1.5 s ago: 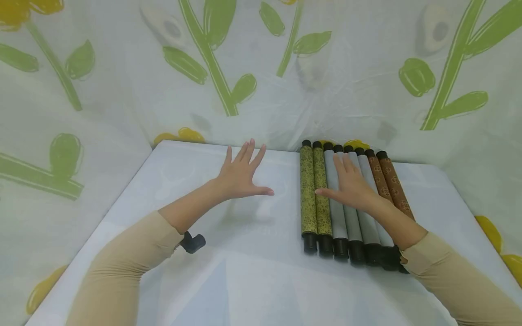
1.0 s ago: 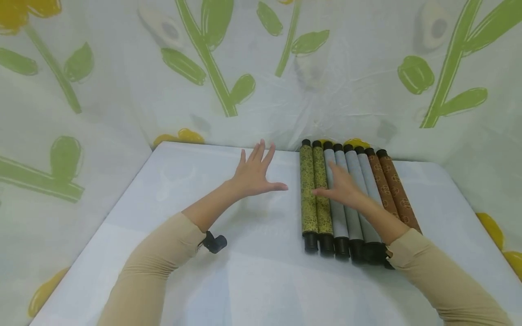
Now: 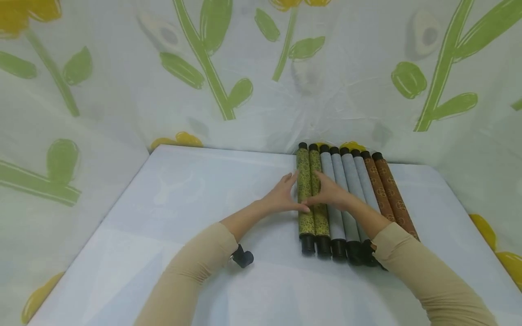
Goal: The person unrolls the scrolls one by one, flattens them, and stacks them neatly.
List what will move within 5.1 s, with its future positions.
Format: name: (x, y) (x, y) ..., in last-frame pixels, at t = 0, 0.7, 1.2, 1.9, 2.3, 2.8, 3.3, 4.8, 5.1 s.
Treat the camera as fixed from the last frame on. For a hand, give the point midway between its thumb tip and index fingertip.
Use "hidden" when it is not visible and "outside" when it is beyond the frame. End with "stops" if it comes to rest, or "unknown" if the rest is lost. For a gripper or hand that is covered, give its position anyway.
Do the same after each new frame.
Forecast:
green patterned scroll: (312, 194) (311, 192) (308, 192) (304, 195) (297, 194) (286, 192) (271, 188) (230, 186) (227, 187)
left hand: (302, 190) (307, 195) (305, 193) (303, 194) (297, 193) (286, 191) (269, 188) (226, 186) (222, 185)
right hand: (309, 185) (307, 184) (304, 184) (299, 185) (292, 184) (283, 183) (267, 181) (227, 179) (224, 178)

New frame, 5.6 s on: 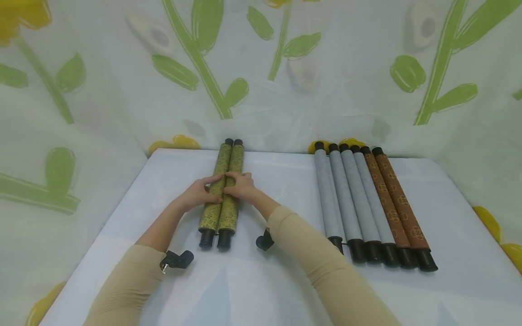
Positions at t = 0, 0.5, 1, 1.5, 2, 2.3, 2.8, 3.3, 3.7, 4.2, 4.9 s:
left hand: (219, 188) (223, 195) (219, 193) (219, 192) (215, 192) (213, 193) (215, 196) (209, 194) (207, 192) (198, 191) (193, 191)
right hand: (222, 181) (224, 185) (230, 185) (232, 187) (238, 186) (241, 188) (246, 190) (250, 188) (251, 190) (259, 189) (267, 188)

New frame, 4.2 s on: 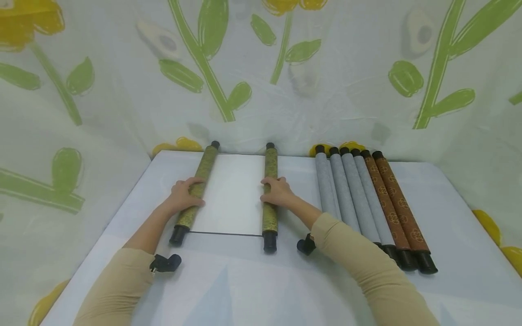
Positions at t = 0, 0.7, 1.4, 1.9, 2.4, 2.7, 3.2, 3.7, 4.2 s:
left hand: (201, 191) (195, 190) (188, 189) (183, 189) (181, 191) (178, 192) (173, 192) (168, 190) (166, 189)
right hand: (260, 190) (268, 189) (265, 191) (259, 191) (269, 188) (271, 190) (278, 191) stops

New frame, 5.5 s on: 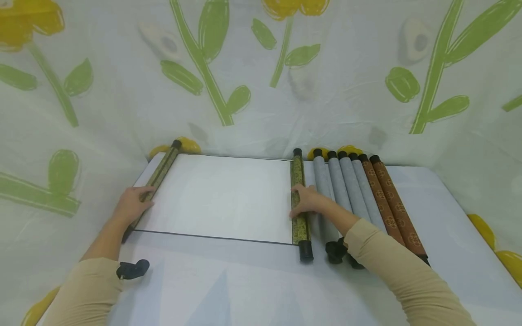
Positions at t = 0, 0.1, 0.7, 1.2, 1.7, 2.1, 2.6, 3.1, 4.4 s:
left hand: (150, 196) (149, 195) (136, 191) (139, 196) (137, 195) (138, 189) (164, 187) (190, 190) (278, 219)
right hand: (290, 202) (291, 202) (294, 204) (295, 204) (295, 204) (297, 204) (301, 206) (306, 205) (335, 219)

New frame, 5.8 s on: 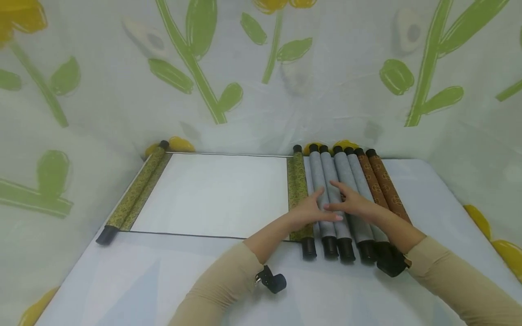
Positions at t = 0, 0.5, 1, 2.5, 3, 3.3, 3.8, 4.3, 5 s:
light grey scroll: (329, 196) (329, 196) (327, 194) (318, 187) (303, 189) (297, 193) (293, 194) (289, 196) (289, 197)
left hand: (331, 201) (337, 207) (338, 199) (327, 192) (306, 192) (297, 194) (291, 191) (277, 193) (276, 192)
right hand: (327, 192) (329, 195) (328, 191) (312, 179) (300, 181) (300, 183) (295, 183) (298, 184) (300, 184)

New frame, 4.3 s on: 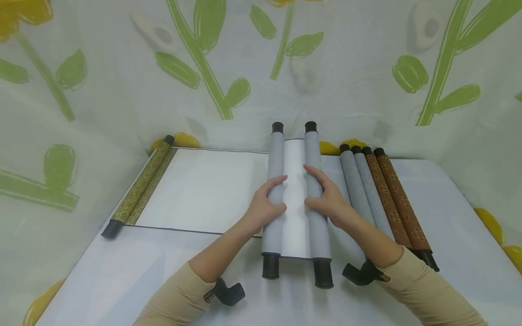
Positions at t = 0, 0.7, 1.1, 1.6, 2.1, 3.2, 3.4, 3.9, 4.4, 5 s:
light grey scroll: (295, 196) (296, 196) (294, 195) (291, 197) (290, 198) (287, 199) (288, 199) (287, 201) (284, 201) (282, 203)
left hand: (283, 192) (282, 191) (283, 191) (271, 192) (269, 193) (253, 191) (253, 190) (248, 193) (245, 194) (231, 193)
right hand: (305, 184) (307, 183) (301, 187) (309, 187) (307, 190) (320, 189) (321, 189) (322, 191) (321, 191) (325, 191)

